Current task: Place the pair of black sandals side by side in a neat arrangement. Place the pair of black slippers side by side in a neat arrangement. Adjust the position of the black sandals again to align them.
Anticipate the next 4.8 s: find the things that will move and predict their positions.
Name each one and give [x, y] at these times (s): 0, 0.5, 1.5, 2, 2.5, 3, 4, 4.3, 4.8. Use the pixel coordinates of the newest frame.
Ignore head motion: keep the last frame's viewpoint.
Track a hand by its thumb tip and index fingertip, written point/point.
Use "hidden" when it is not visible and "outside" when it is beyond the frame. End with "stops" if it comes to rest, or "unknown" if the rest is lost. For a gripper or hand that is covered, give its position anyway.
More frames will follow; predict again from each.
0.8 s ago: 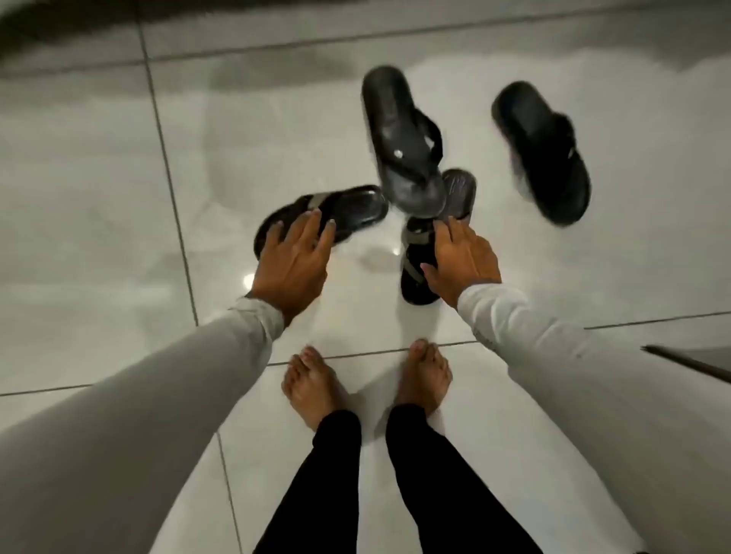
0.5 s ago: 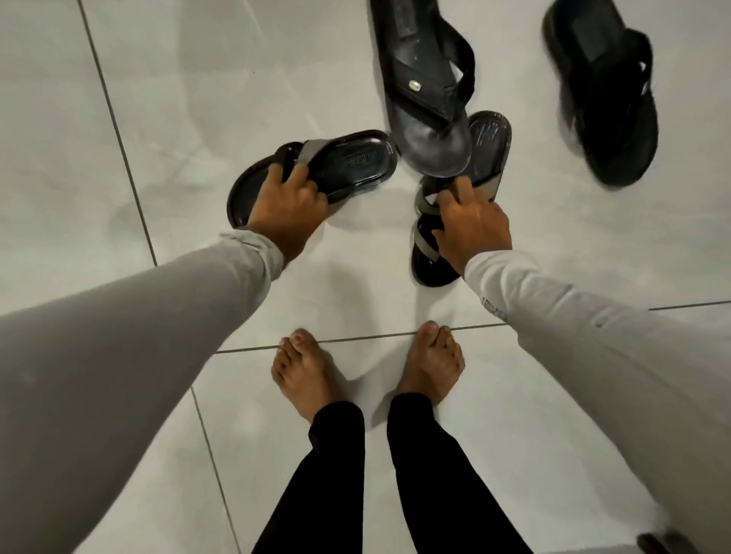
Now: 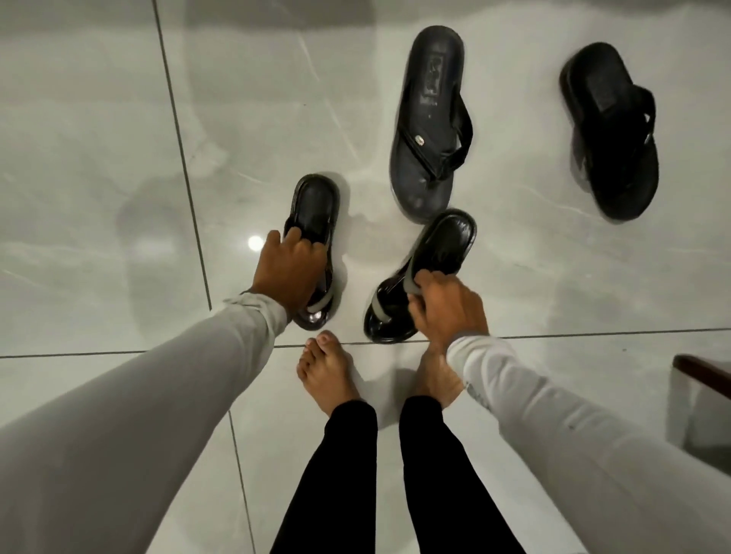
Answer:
black sandal with grey straps: [312, 251] [243, 243] [227, 228] stops
black sandal with grey straps: [420, 275] [314, 236] [294, 223] stops
black flip-flop slipper: [429, 123] [429, 123] [428, 130] [459, 163] [497, 205] [511, 208] [613, 103] [626, 94] [630, 97]
black flip-flop slipper: [612, 130] [612, 130] [622, 132] [601, 162] [601, 204] [631, 200] outside outside outside
left hand: [305, 265]/[306, 260] [230, 252]/[228, 242] [450, 192]/[456, 127] [507, 217]/[508, 165] [551, 257]/[550, 213] [544, 232]/[547, 188] [592, 138]/[586, 77] [597, 135]/[593, 71] [432, 232]/[405, 175]
right hand: [413, 297]/[421, 286] [307, 262]/[303, 245] [602, 191]/[618, 130] [601, 231]/[602, 188] [583, 277]/[592, 224] [567, 266]/[586, 211] [640, 156]/[666, 87] [640, 154]/[687, 76] [487, 239]/[510, 164]

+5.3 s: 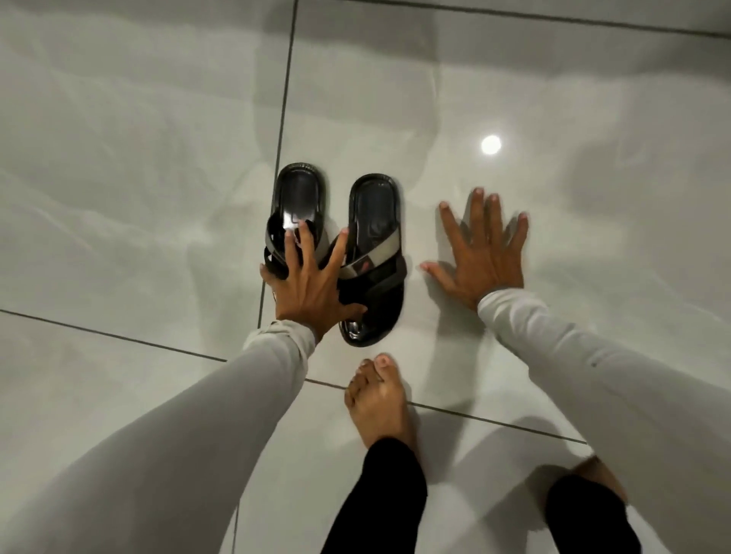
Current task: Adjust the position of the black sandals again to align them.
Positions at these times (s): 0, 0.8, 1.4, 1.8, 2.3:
black sandal with grey straps: [297, 240] [307, 134] [313, 99] [313, 101] [310, 104]
black sandal with grey straps: [372, 259] [380, 165] [387, 130] [382, 127] [374, 115]
left hand: [366, 311]/[342, 230] [379, 200]/[362, 115] [386, 169]/[369, 79] [341, 123]/[298, 58] [297, 163]/[299, 92]
right hand: [427, 265]/[450, 205] [426, 256]/[451, 199] [425, 257]/[452, 199] [399, 227]/[428, 162] [364, 197]/[383, 134]

